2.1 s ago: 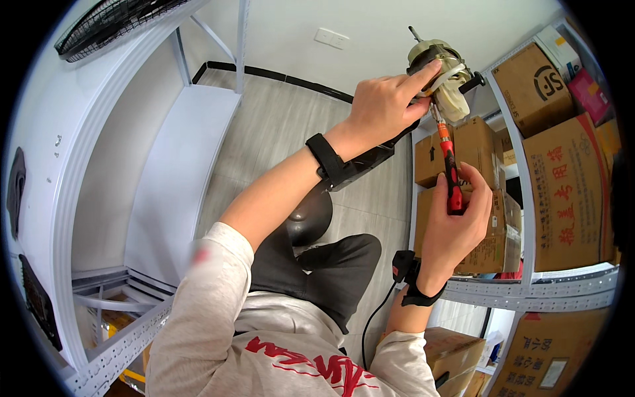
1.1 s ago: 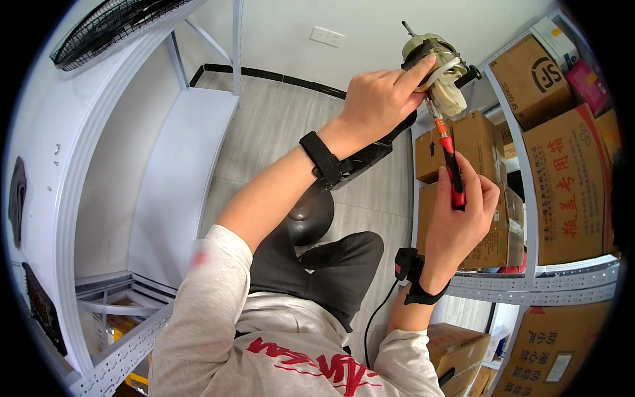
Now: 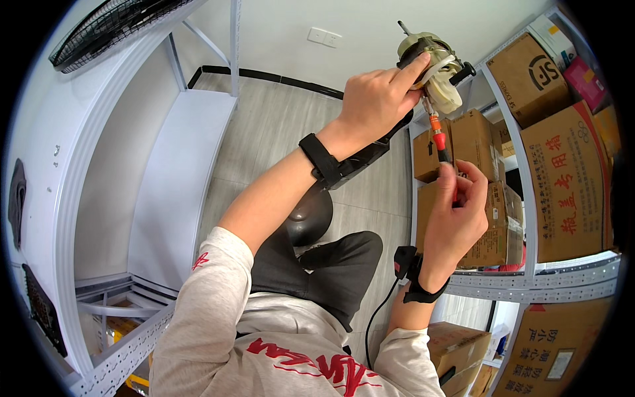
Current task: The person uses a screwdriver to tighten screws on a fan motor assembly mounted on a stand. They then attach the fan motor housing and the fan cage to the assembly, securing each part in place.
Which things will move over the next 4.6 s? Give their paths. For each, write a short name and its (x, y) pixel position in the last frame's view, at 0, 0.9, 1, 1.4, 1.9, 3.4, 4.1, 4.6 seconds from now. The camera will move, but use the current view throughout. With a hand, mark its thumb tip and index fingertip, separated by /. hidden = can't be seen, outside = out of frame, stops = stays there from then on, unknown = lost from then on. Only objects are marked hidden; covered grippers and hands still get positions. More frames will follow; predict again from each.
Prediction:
red and black screwdriver: (442, 147) (440, 148) (441, 148) (449, 151) (453, 152) (444, 147) (445, 147) (447, 167)
right hand: (439, 168)/(458, 167) (439, 172)/(452, 169) (439, 171)/(453, 166) (447, 169)/(461, 166) (449, 169)/(466, 164) (443, 170)/(454, 175) (447, 164)/(451, 174) (447, 193)/(451, 194)

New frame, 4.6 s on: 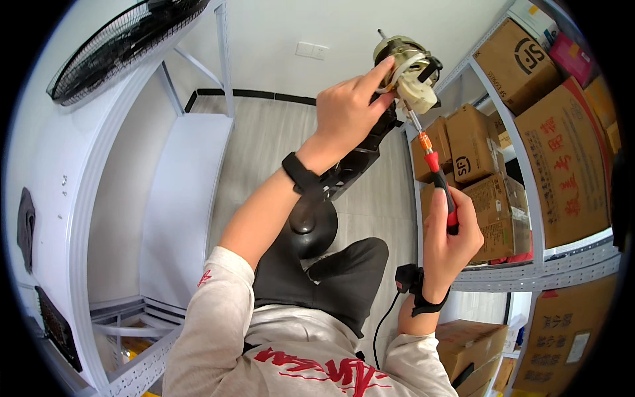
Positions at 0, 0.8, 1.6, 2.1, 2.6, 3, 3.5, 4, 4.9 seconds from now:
red and black screwdriver: (435, 167) (343, 205) (348, 211) (367, 213) (422, 207) (464, 211) (472, 219) (478, 206) (498, 118)
black fan stand with motor assembly: (359, 159) (358, 158) (358, 158) (358, 158) (358, 158) (358, 158) (369, 166) (365, 168) (369, 176)
left hand: (391, 96)/(394, 59) (303, 173)/(307, 168) (311, 173)/(318, 171) (322, 164)/(330, 161) (391, 159)/(392, 138) (419, 128)/(434, 127) (424, 103)/(456, 102) (406, 111)/(431, 110) (418, 119)/(428, 117)
right hand: (437, 192)/(442, 193) (350, 217)/(354, 212) (355, 223)/(355, 221) (374, 233)/(383, 222) (434, 228)/(434, 215) (479, 239)/(473, 224) (488, 245)/(481, 230) (497, 231)/(490, 216) (517, 121)/(508, 116)

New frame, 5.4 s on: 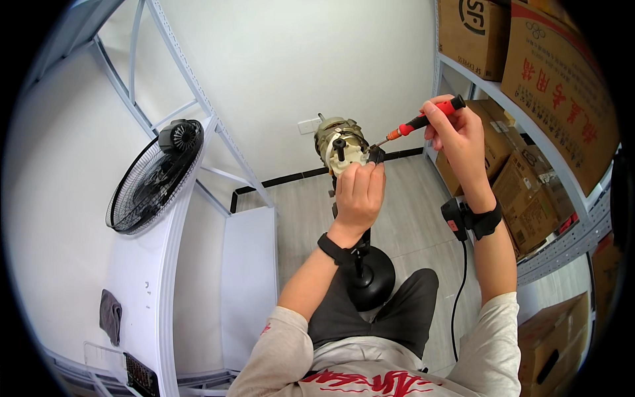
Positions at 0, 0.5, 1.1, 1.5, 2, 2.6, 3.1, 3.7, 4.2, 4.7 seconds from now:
red and black screwdriver: (415, 124) (402, 121) (384, 105) (385, 105) (385, 106) (379, 104) (364, 101) (362, 106) stops
black fan stand with motor assembly: (361, 241) (362, 241) (362, 241) (356, 216) (353, 216) stops
left hand: (375, 170)/(380, 166) (377, 170)/(380, 166) (378, 175)/(380, 168) (356, 170)/(322, 136) (358, 156)/(357, 109) (356, 155)/(358, 118) (367, 140)/(363, 130) (365, 140)/(361, 129) (367, 144)/(361, 136) (368, 144)/(361, 138)
right hand: (425, 107)/(422, 111) (408, 101)/(408, 108) (378, 85)/(384, 93) (379, 86)/(383, 93) (381, 83)/(384, 90) (370, 84)/(376, 94) (356, 83)/(346, 48) (354, 91)/(339, 47) (354, 95)/(337, 46) (357, 93)/(350, 48)

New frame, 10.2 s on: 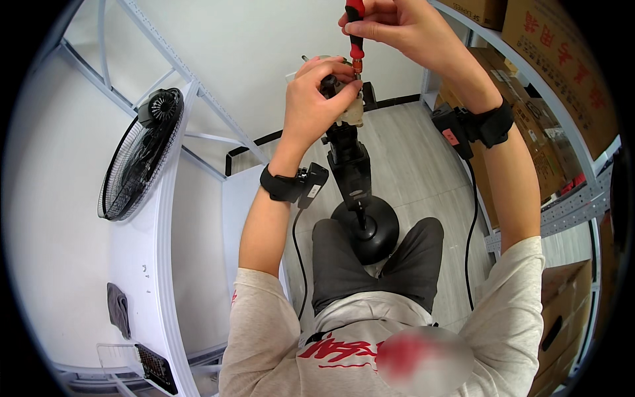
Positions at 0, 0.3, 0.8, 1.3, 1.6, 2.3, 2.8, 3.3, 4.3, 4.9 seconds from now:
red and black screwdriver: (356, 42) (355, 43) (353, 44) (353, 45) (353, 31) (391, 93) (394, 96) (393, 106) (383, 170) (374, 151)
black fan stand with motor assembly: (350, 169) (351, 169) (351, 169) (352, 169) (351, 169) (353, 166) (351, 168) (350, 170) (352, 170) (341, 158)
left hand: (355, 86)/(349, 73) (355, 86)/(349, 76) (353, 87)/(347, 75) (353, 84)/(349, 73) (350, 86)/(346, 68) (353, 111)/(330, 63) (349, 118)/(309, 60) (320, 113)/(298, 88) (352, 162)/(363, 137) (350, 141)/(338, 130)
right hand: (350, 30)/outside (347, 29)/outside (347, 32)/outside (347, 33)/outside (349, 8)/outside (367, 110)/(367, 89) (373, 109)/(370, 87) (378, 99)/(367, 89) (363, 173)/(373, 161) (354, 150)/(357, 147)

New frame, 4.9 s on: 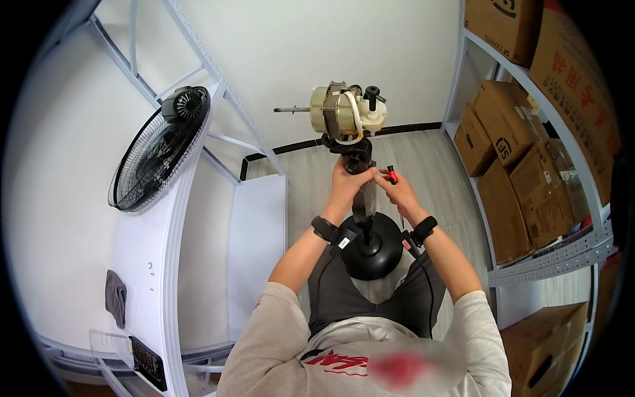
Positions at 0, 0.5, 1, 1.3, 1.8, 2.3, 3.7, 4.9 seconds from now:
red and black screwdriver: (394, 180) (394, 186) (381, 201) (388, 195) (385, 180) (393, 183) (398, 182) (384, 34)
black fan stand with motor assembly: (361, 184) (366, 188) (368, 188) (358, 201) (362, 203) (368, 204) (362, 193) (320, 157)
left hand: (374, 169)/(362, 156) (376, 173)/(364, 154) (371, 177)/(372, 157) (374, 171)/(370, 162) (372, 162)/(354, 145) (383, 168)/(367, 145) (368, 149)/(338, 95) (212, 100)/(207, 87)
right hand: (375, 177)/(378, 174) (379, 183)/(377, 186) (358, 200)/(380, 179) (366, 199)/(379, 177) (367, 186)/(367, 169) (373, 188)/(379, 170) (379, 186)/(386, 169) (360, 44)/(346, 53)

